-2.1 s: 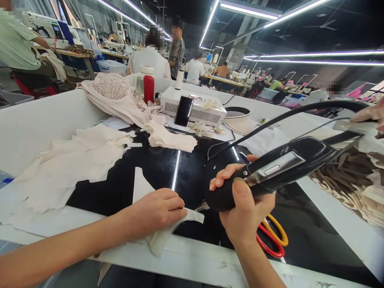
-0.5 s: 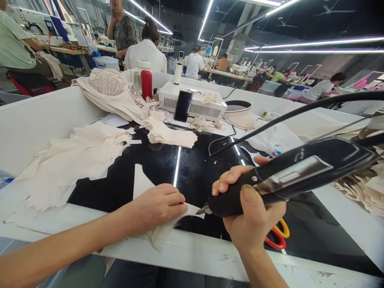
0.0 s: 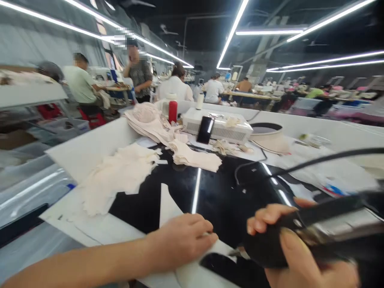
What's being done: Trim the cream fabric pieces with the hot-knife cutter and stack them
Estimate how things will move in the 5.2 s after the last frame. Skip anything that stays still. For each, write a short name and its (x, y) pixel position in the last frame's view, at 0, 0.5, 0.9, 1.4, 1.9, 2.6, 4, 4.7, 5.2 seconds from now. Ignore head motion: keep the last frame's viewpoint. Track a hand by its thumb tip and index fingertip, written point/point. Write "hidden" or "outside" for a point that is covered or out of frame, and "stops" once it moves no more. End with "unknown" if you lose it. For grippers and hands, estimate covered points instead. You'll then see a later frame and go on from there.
black hot-knife cutter: (324, 232) (317, 233) (347, 242) (351, 251) (353, 256) (352, 266) (287, 189) (308, 218) (306, 217)
cream fabric piece: (180, 236) (182, 238) (180, 231) (179, 231) (179, 229) (182, 232) (182, 214) stops
left hand: (206, 239)/(214, 237) (191, 234)/(203, 233) (187, 234)/(202, 241) (188, 232)/(198, 247) (184, 236)/(193, 251) outside/(218, 261) (207, 259)/(205, 231) (193, 227)/(204, 230) (200, 263)/(206, 237)
right hand: (267, 217)/(293, 202) (267, 215)/(293, 201) (275, 227)/(301, 209) (271, 233)/(303, 215) (271, 238)/(303, 219) (294, 243)/(324, 220) (243, 189)/(263, 175) (252, 212)/(275, 194) (252, 211)/(274, 194)

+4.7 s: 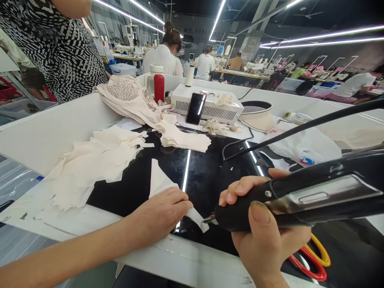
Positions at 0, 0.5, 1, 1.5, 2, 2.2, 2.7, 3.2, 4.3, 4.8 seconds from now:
black hot-knife cutter: (309, 198) (308, 197) (271, 169) (257, 158) (265, 178) (262, 172) (254, 162) (246, 156) (315, 196) (293, 199)
cream fabric piece: (169, 198) (170, 198) (171, 197) (171, 197) (169, 203) (169, 203) (171, 202) (174, 205) (170, 212) (169, 207)
left hand: (183, 210)/(194, 211) (190, 241)/(196, 217) (191, 247)/(196, 218) (190, 248)/(196, 218) (185, 241)/(191, 217) (185, 243)/(188, 218) (185, 246)/(189, 218) (165, 211)/(178, 212) (174, 218)/(172, 227) (199, 228)/(198, 227)
right hand: (246, 195)/(272, 174) (246, 194)/(270, 173) (226, 172)/(247, 155) (216, 163)/(237, 149) (218, 180)/(240, 162) (217, 174)/(239, 158) (212, 166)/(234, 153) (209, 162)/(230, 149) (250, 193)/(272, 174) unknown

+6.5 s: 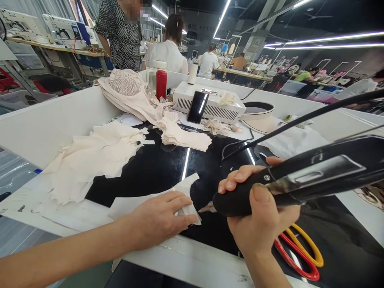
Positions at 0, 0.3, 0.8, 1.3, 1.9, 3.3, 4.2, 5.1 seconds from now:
black hot-knife cutter: (303, 180) (295, 177) (282, 167) (299, 189) (300, 191) (283, 173) (277, 170) (276, 173)
cream fabric piece: (165, 204) (165, 204) (166, 206) (168, 218) (167, 221) (170, 223) (168, 226) (164, 232)
left hand: (187, 221)/(196, 219) (188, 221)/(198, 219) (188, 222)/(198, 218) (190, 241)/(194, 219) (182, 221)/(190, 210) (185, 226)/(191, 215) (176, 196)/(192, 199) (161, 191)/(182, 205)
right hand: (251, 179)/(270, 161) (241, 178)/(260, 162) (231, 167)/(253, 153) (238, 187)/(259, 167) (239, 190)/(260, 169) (227, 173)/(248, 158) (223, 171)/(244, 156) (224, 175)/(246, 158)

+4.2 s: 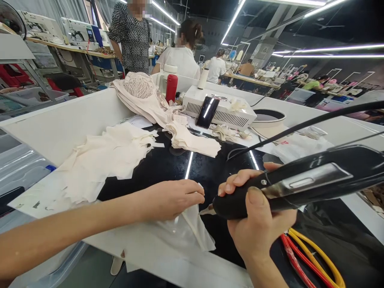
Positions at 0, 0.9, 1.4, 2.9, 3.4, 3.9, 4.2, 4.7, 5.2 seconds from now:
black hot-knife cutter: (300, 184) (299, 187) (295, 177) (279, 163) (349, 186) stops
cream fabric piece: (177, 232) (175, 237) (171, 237) (176, 224) (191, 229) (191, 229) (169, 246) (167, 226) (197, 129)
left hand: (185, 201)/(201, 205) (170, 195)/(191, 211) (172, 199)/(192, 212) (193, 206)/(198, 204) (197, 211)/(196, 214) (195, 219)/(186, 207) (189, 203)/(184, 199) (162, 172)/(160, 170) (179, 121)/(177, 123)
right hand: (245, 182)/(266, 166) (246, 186)/(268, 170) (244, 175)/(264, 161) (242, 160)/(253, 158) unknown

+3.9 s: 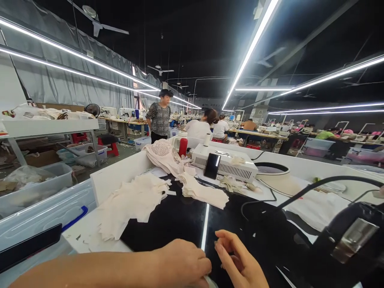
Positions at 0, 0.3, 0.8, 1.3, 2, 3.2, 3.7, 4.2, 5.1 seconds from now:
cream fabric piece: (201, 283) (178, 266) (177, 228) (198, 177) (198, 182) (195, 183) (191, 185) stops
cream fabric piece: hidden hidden hidden hidden hidden (138, 202) (138, 202) (147, 209) (174, 231)
left hand: outside/(200, 273) (200, 259)/(195, 253) (176, 216)/(174, 215) (190, 173)/(188, 174) (186, 188)/(191, 190) (187, 179)/(185, 172) (145, 182)/(144, 178) unknown
right hand: (214, 241)/(212, 236) (203, 230)/(198, 222) (177, 231)/(183, 243) (215, 188)/(210, 187) (219, 199)/(214, 197) (210, 197)/(209, 194) (209, 197)/(210, 192) (209, 198)/(210, 194) (178, 221)/(176, 231)

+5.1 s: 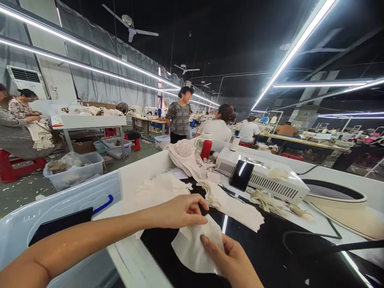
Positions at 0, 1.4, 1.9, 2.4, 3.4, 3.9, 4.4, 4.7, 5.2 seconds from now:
black hot-knife cutter: outside outside outside outside outside outside outside (382, 266) (383, 266)
cream fabric piece: (197, 245) (194, 246) (195, 258) (203, 250) (197, 273) outside outside outside outside
left hand: (206, 223)/(206, 214) (214, 221)/(196, 230) (218, 234)/(209, 242) (203, 245)/(204, 236) (216, 278)/(221, 283) outside outside outside outside

